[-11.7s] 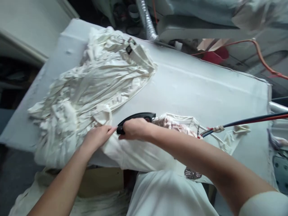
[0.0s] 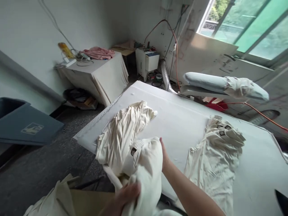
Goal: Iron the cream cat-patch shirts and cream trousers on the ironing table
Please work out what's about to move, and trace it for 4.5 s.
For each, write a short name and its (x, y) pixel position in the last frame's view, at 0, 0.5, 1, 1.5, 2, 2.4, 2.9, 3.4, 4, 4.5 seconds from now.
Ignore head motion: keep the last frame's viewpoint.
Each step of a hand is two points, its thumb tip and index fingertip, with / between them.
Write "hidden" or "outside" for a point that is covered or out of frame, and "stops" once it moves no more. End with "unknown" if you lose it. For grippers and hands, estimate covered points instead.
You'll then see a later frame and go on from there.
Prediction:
small bunch of cream trousers: (144, 171) (184, 165) (222, 159) stops
cream trousers: (124, 132) (124, 132) (124, 132) (125, 131) (127, 134) (146, 146) (172, 158) (171, 158) (169, 156) (169, 157)

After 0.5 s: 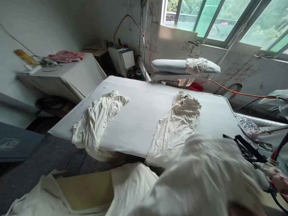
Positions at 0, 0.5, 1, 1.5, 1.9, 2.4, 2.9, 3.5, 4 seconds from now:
small bunch of cream trousers: (143, 130) (173, 119) stops
cream trousers: (99, 120) (99, 120) (97, 119) (97, 120) (118, 127) (143, 132) (140, 131) (140, 132) (142, 133)

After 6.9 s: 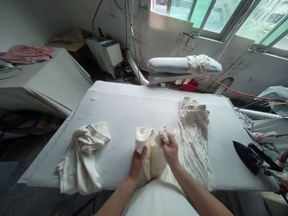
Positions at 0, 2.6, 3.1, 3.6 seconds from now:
cream trousers: (152, 156) hidden outside (195, 151)
left hand: (146, 145)/(145, 143) outside unknown

